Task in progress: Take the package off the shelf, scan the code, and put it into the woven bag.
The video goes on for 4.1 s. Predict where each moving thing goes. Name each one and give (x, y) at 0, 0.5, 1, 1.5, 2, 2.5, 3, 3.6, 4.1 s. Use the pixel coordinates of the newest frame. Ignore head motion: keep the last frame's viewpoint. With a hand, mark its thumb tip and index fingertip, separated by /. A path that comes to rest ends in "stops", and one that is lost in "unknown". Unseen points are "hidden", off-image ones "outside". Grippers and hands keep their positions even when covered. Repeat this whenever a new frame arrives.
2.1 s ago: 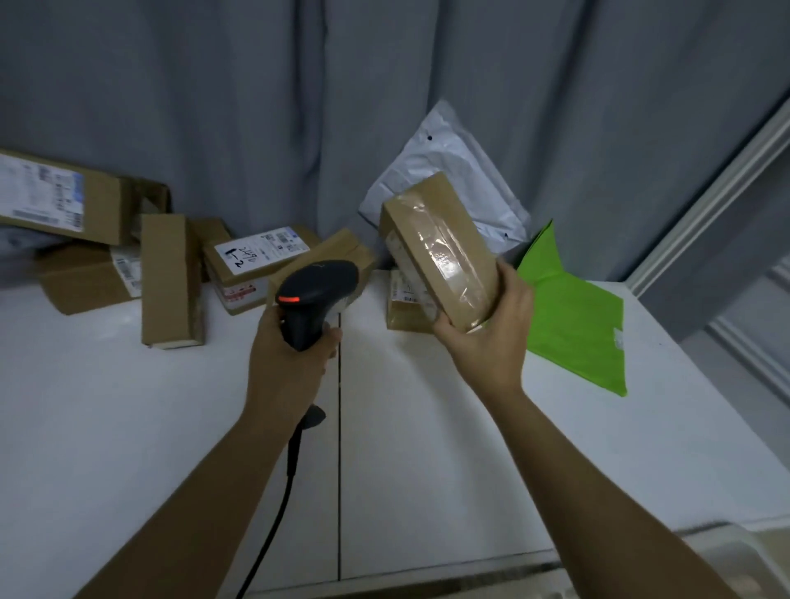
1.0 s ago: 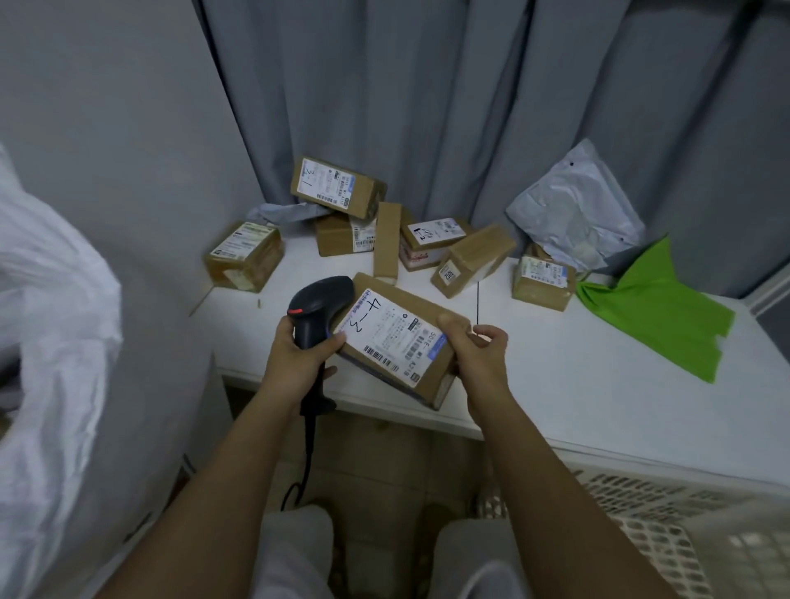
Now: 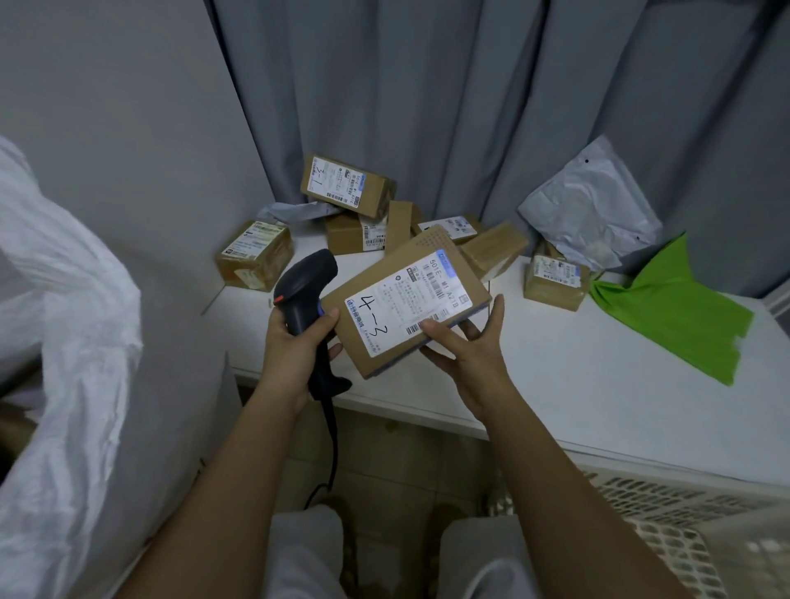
black barcode scanner: (304, 296) (327, 291) (384, 310) (401, 313) (402, 315) (367, 287) hidden hidden (346, 296)
flat cardboard box marked 4-3: (405, 301) (426, 283) (447, 319) (449, 320) (448, 317) (436, 282) (152, 87) (12, 261) outside
left hand: (335, 312)/(311, 295) (356, 308)/(329, 289) (397, 336)/(376, 306) (412, 343)/(392, 309) (412, 345)/(392, 312) (397, 320)/(362, 285) unknown
right hand: (424, 326)/(482, 288) (430, 322)/(472, 284) (450, 347)/(488, 313) (452, 347)/(490, 316) (453, 346)/(490, 312) (450, 338)/(502, 291) unknown

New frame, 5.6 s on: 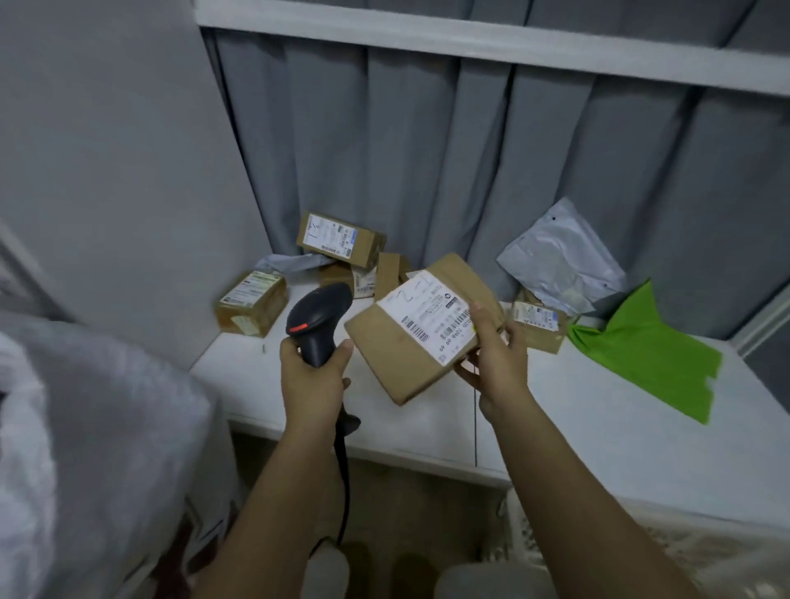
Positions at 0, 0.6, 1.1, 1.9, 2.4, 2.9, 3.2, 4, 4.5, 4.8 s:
black barcode scanner: (317, 322) (310, 353) (326, 353) (351, 383) (318, 345) hidden hidden outside hidden outside
cardboard box with yellow-cornered label: (425, 327) (406, 365) (424, 343) (427, 347) (419, 333) outside hidden hidden hidden hidden
white woven bag: (99, 463) (99, 463) (99, 463) (99, 463) (99, 463) (99, 463) (99, 463) (99, 463) (69, 519) (71, 497)
left hand: (348, 335)/(315, 324) (342, 380)/(312, 344) (351, 382)/(323, 351) (362, 416)/(342, 384) (348, 378)/(311, 340) unknown
right hand: (474, 305)/(493, 311) (449, 341)/(474, 336) (430, 369)/(485, 324) (429, 369)/(480, 331) (418, 362)/(491, 325) outside/(228, 155) outside (191, 431)/(222, 379) (58, 276)/(63, 259) (100, 396)/(152, 335)

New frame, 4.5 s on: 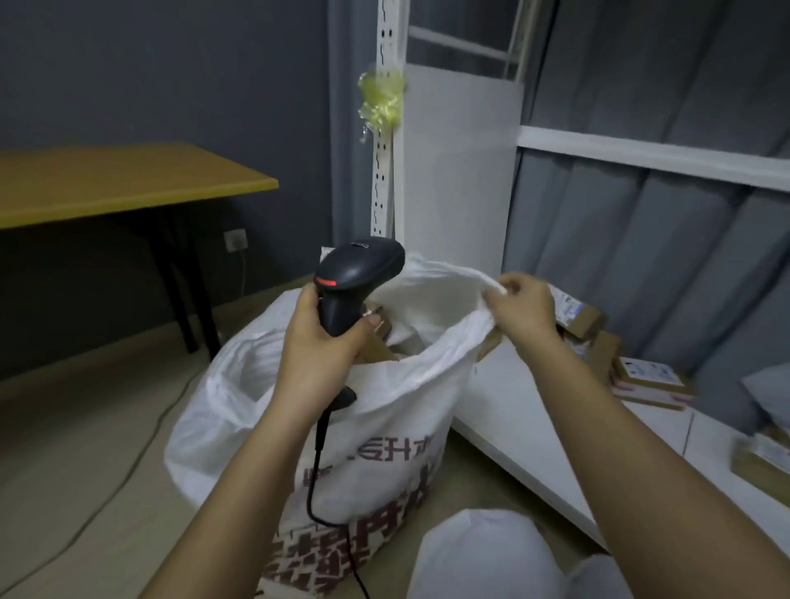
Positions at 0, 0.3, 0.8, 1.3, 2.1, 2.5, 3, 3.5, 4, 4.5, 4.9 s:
black barcode scanner: (353, 279) (456, 286) (632, 324) (562, 336) (561, 358) (542, 373) (563, 375) (570, 395) (581, 425) stops
long narrow cardboard box: (602, 354) (602, 354) (602, 354) (603, 356) (618, 384) (623, 402) (617, 397) (634, 422) (626, 433) stops
white woven bag: (346, 420) (326, 413) stops
left hand: (378, 313)/(353, 282) (479, 324)/(456, 291) (644, 354)/(621, 324) (572, 353)/(559, 345) (577, 378)/(561, 363) (567, 393)/(543, 375) (590, 400)/(565, 380) (582, 424)/(567, 395) (580, 451)/(570, 421) stops
right hand: (485, 289)/(486, 282) (501, 345)/(514, 328) (631, 410)/(634, 404) (582, 375)/(614, 374) (618, 412)/(617, 407) (650, 436)/(626, 425) (612, 418)/(621, 406) (639, 459)/(652, 441) (656, 462)/(657, 445) stops

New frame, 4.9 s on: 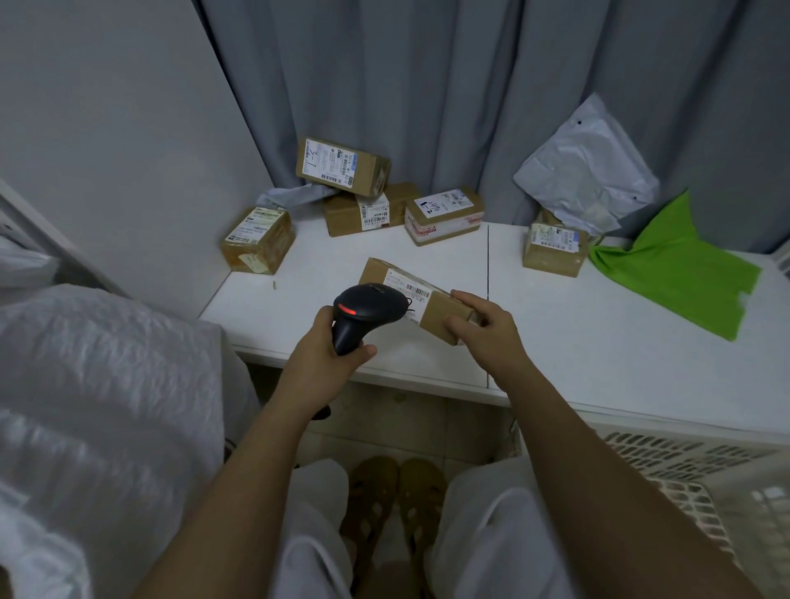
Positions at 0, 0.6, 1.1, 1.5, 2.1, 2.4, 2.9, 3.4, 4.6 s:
black barcode scanner: (363, 312) outside hidden outside hidden hidden hidden (332, 315) (463, 247)
white woven bag: (111, 432) (111, 432) (111, 432) (189, 457) (182, 449) (178, 462) (124, 454) stops
left hand: (374, 346)/(354, 316) outside unknown
right hand: (449, 313)/(455, 289) (221, 247)/(247, 187) unknown

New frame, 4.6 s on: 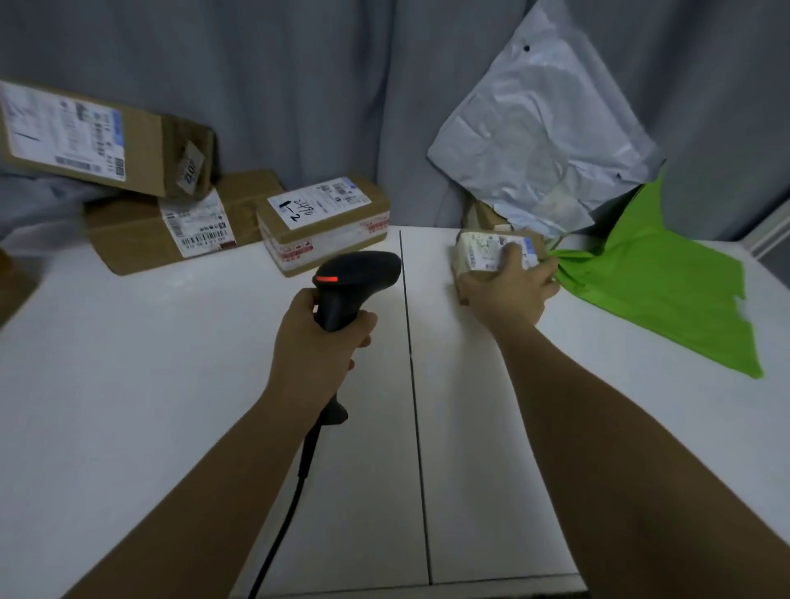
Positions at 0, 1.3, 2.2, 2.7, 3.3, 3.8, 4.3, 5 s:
black barcode scanner: (349, 285) outside hidden hidden hidden hidden hidden hidden
small cardboard box with green dot: (496, 261) (264, 435) (259, 591) outside hidden hidden hidden hidden
left hand: (368, 313)/(347, 299) (21, 541)/outside unknown
right hand: (466, 273)/(507, 248) (341, 431)/(398, 340) (305, 571)/(373, 444) (296, 566)/(365, 441) unknown

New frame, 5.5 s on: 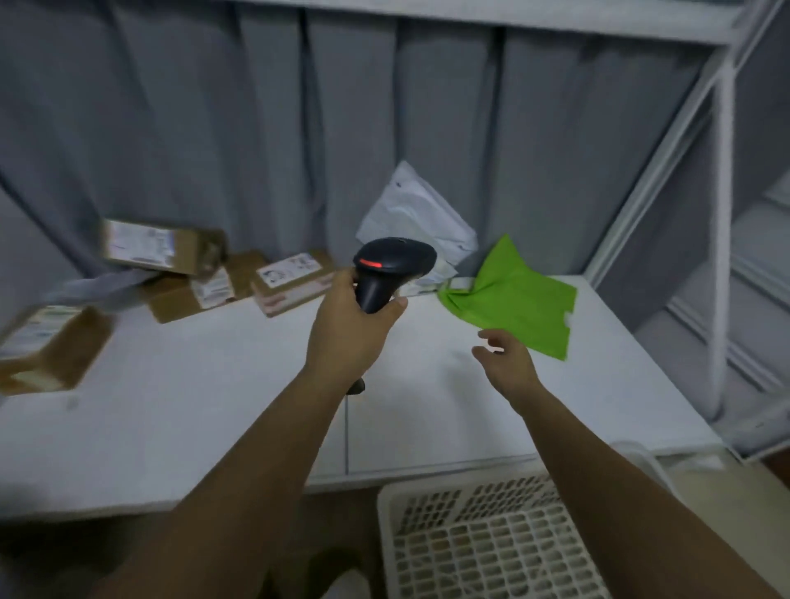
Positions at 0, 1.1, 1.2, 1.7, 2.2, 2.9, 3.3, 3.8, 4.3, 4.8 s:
black barcode scanner: (388, 269) (392, 352) (378, 355) (311, 374) (101, 413) (136, 395) (166, 406) (206, 401) (172, 406) outside
green plastic mailer: (516, 299) (476, 345) (463, 356) (451, 375) (281, 399) (287, 436) (274, 440) (293, 441) (302, 408) (284, 402)
white plastic mailer: (417, 220) (417, 220) (399, 255) (389, 300) (389, 300) (389, 300) (389, 300) (389, 300) (389, 300) hidden
left hand: (407, 293)/(377, 277) (404, 374)/(390, 363) (390, 379)/(377, 368) (325, 397)/(309, 384) (144, 428)/(104, 424) (164, 412)/(133, 416) (187, 424)/(160, 420) (223, 420)/(201, 412) (191, 435)/(161, 419) outside
right hand: (475, 352)/(475, 340) (446, 395)/(453, 397) (430, 408)/(438, 410) (431, 411)/(430, 411) (333, 373)/(313, 366) (349, 409)/(360, 385) (271, 405)/(249, 391) (331, 421)/(375, 401) (312, 358)/(319, 359) (225, 259)/(262, 255)

